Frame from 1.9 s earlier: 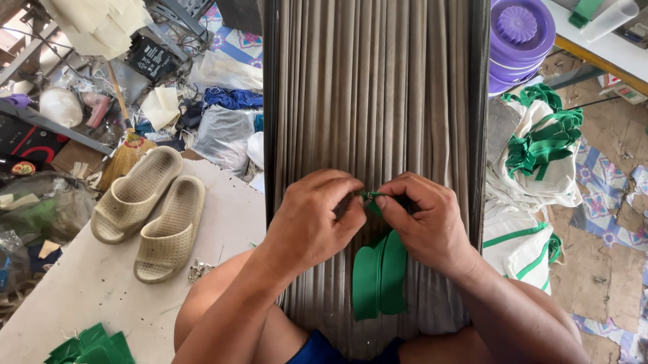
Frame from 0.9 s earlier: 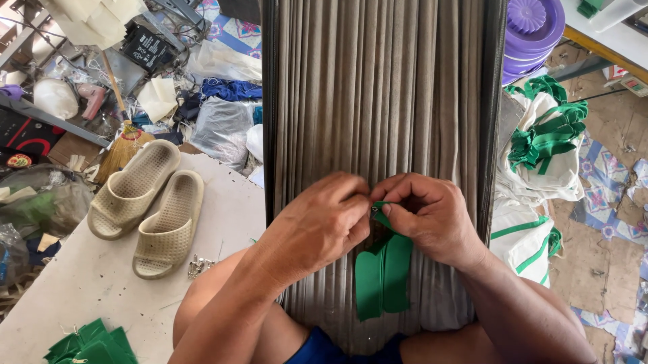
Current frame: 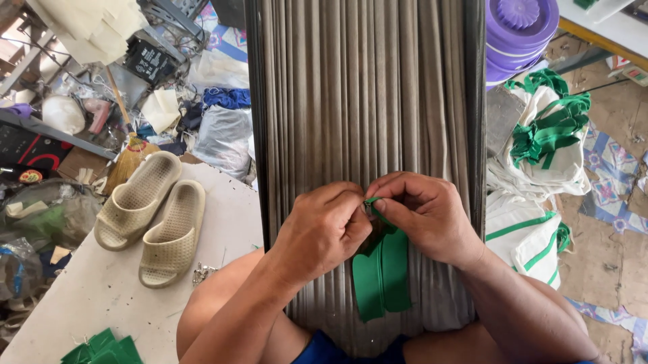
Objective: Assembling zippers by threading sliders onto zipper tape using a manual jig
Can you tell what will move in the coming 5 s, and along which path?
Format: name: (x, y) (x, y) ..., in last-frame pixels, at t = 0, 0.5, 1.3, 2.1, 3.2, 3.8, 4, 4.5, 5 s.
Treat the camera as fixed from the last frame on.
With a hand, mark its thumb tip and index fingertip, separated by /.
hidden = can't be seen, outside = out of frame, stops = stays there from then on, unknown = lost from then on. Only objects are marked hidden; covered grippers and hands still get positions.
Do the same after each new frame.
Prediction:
green zipper with fabric panel: (381, 263) (383, 264) (384, 269) (387, 262) (379, 262) (381, 257) (403, 233) (417, 223) (398, 227)
small metal zipper slider: (367, 204) (369, 209) (371, 211) (376, 205) (388, 213) (390, 195) (427, 150) (441, 151) (453, 151)
left hand: (358, 203)/(361, 211) (360, 208)/(365, 216) (360, 210)/(365, 219) (372, 210)/(373, 200) (386, 208)/(384, 221) (398, 203)/(401, 210) (403, 244)/(408, 233) (401, 257)/(417, 245) (371, 256)/(358, 264)
right hand: (377, 203)/(376, 205) (377, 208)/(378, 207) (379, 212)/(383, 222) (383, 204)/(385, 216) (393, 215)/(396, 219) (396, 191)/(392, 198) (435, 156)/(432, 161) (460, 152)/(460, 160) (464, 148)/(461, 149)

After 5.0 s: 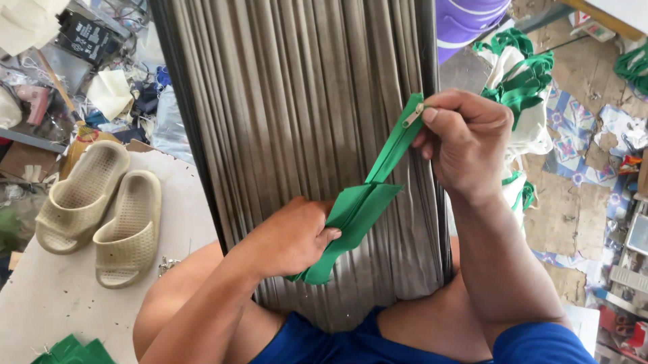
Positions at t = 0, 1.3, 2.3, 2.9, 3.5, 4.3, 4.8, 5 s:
green zipper with fabric panel: (362, 200) (342, 256) (328, 268) (323, 261) (325, 255) (331, 252) (336, 243) (335, 243)
small metal zipper slider: (414, 114) (350, 215) (342, 206) (352, 200) (352, 180) (347, 176) (344, 175) (342, 171)
left hand: (337, 232)/(325, 242) (336, 218)/(327, 227) (325, 206)/(330, 203) (349, 203)/(346, 199) (347, 193)/(341, 181) (341, 180)/(338, 176) (341, 172)/(345, 167) (336, 169)/(341, 166)
right hand: (425, 111)/(422, 111) (357, 212)/(360, 220) (348, 208)/(348, 211) (355, 194)/(360, 202) (358, 177)/(360, 187) (357, 178)/(354, 177) (356, 177)/(354, 175) (357, 173)/(358, 182)

